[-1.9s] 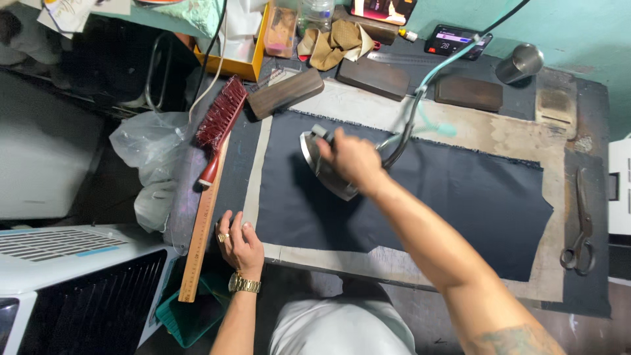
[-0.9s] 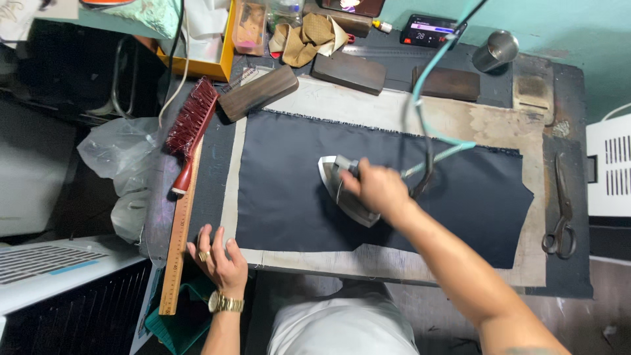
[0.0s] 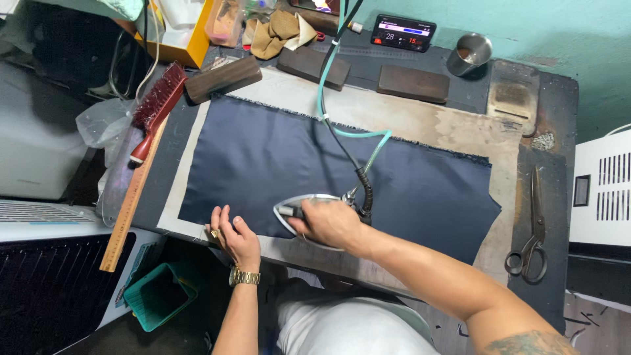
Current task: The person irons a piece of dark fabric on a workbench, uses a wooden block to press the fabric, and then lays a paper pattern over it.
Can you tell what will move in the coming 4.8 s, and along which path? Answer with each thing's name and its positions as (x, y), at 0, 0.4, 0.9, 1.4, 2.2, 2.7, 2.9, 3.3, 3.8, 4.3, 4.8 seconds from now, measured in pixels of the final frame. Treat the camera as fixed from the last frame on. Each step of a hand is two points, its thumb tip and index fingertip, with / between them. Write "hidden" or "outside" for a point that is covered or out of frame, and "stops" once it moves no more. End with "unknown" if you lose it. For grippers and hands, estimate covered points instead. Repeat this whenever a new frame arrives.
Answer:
steam iron: (317, 219) (351, 133) (355, 221) (303, 191) (436, 162) (392, 198) (400, 231) (453, 193) (475, 214) (461, 239) (459, 159)
right hand: (291, 221)/(311, 211) (326, 110)/(348, 112) (331, 232)/(345, 218) (276, 190)/(295, 183) (427, 143)/(447, 151) (375, 215)/(385, 202) (385, 261)/(387, 242) (443, 175)/(456, 179) (457, 222)/(468, 216) (440, 247)/(463, 242) (449, 139)/(463, 143)

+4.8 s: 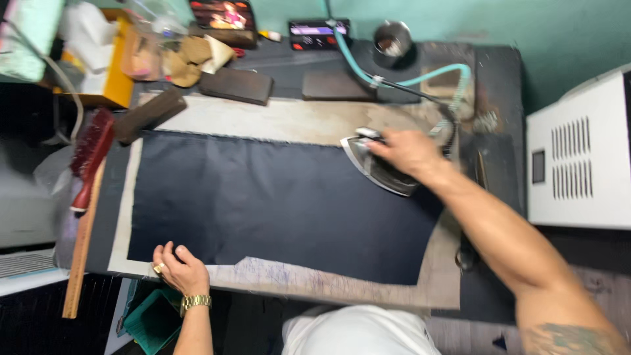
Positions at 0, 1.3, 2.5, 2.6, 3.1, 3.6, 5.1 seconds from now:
steam iron: (383, 163) (456, 93) stops
dark satin lining fabric: (281, 205) (296, 212) (288, 190) (291, 188) (332, 212) (328, 198) (268, 204)
left hand: (179, 248)/(172, 244) (164, 133)/(169, 120) (77, 233)/(88, 224) (110, 224)/(120, 214) (221, 137)/(218, 152) (223, 74)/(211, 85) (118, 210)/(112, 223)
right hand: (368, 144)/(389, 144) (389, 166)/(400, 149) (454, 282)/(446, 267) (461, 266)/(452, 253) (422, 311)/(425, 301) (425, 307)/(428, 295) (390, 254)/(405, 245)

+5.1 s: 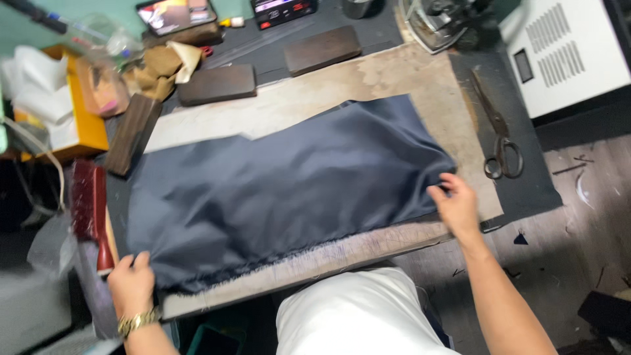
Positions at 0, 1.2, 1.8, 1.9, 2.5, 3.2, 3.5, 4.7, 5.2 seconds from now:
dark satin lining fabric: (291, 192) (316, 189) (325, 180) (325, 180) (321, 182) (311, 192) (306, 188) (324, 182) (315, 186)
left hand: (145, 254)/(144, 270) (164, 249)/(154, 269) (161, 272)/(161, 280) (159, 274)/(160, 284) (171, 276)/(174, 280) (173, 276)/(170, 279) (175, 272)/(155, 275) (176, 264)/(155, 267) (166, 264)/(161, 283)
right hand: (427, 191)/(436, 177) (449, 149)/(464, 138) (456, 141)/(468, 134) (457, 140)/(469, 133) (458, 138)/(471, 134) (458, 138)/(467, 139) (458, 141)/(470, 137) (453, 141)/(468, 133) (448, 156)/(460, 149)

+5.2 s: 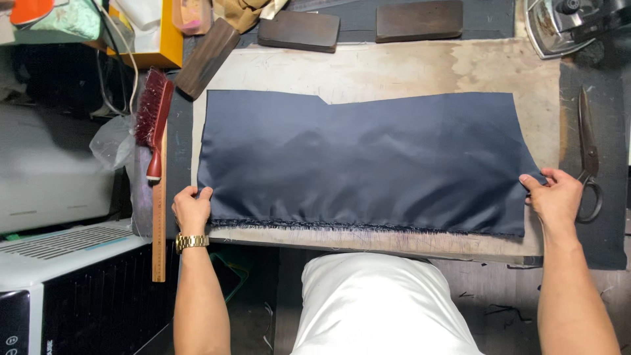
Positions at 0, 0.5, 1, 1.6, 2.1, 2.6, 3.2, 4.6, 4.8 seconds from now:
dark satin lining fabric: (365, 163) (365, 168) (365, 169) (367, 175) (366, 175) (369, 173) (356, 155) stops
left hand: (209, 189)/(201, 204) (213, 179)/(200, 171) (248, 162)/(235, 141) (226, 145)/(227, 138) (212, 186)/(207, 176) (205, 218)/(205, 206) (209, 176)/(214, 169) (331, 295)/(333, 289) (318, 277)/(314, 283)
right hand: (521, 175)/(537, 172) (524, 175)/(541, 169) (474, 179)/(491, 163) (504, 155)/(519, 149) (517, 160)/(530, 158) (530, 166)/(540, 164) (506, 170)/(511, 169) outside outside

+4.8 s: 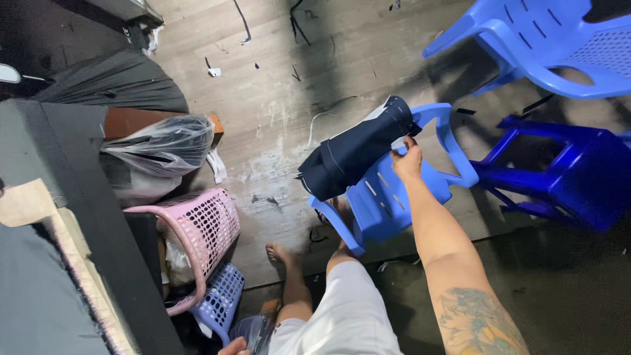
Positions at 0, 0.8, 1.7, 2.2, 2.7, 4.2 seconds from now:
navy pattern panel with white patches: (357, 148) (356, 149) (203, 345) outside outside outside
left hand: (242, 333)/(240, 344) (262, 240)/(260, 241) outside outside outside outside
right hand: (393, 150)/(406, 136) (408, 171)/(411, 178) unknown

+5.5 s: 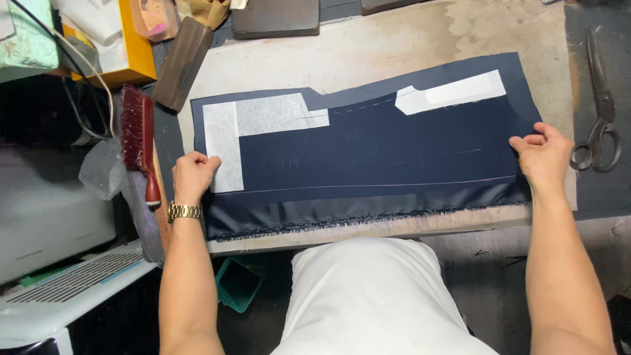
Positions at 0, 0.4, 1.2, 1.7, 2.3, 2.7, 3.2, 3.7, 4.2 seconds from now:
navy pattern panel with white patches: (360, 143) (355, 150) (351, 145) (348, 149) (362, 145) (361, 147) (350, 148) (341, 148) (343, 149)

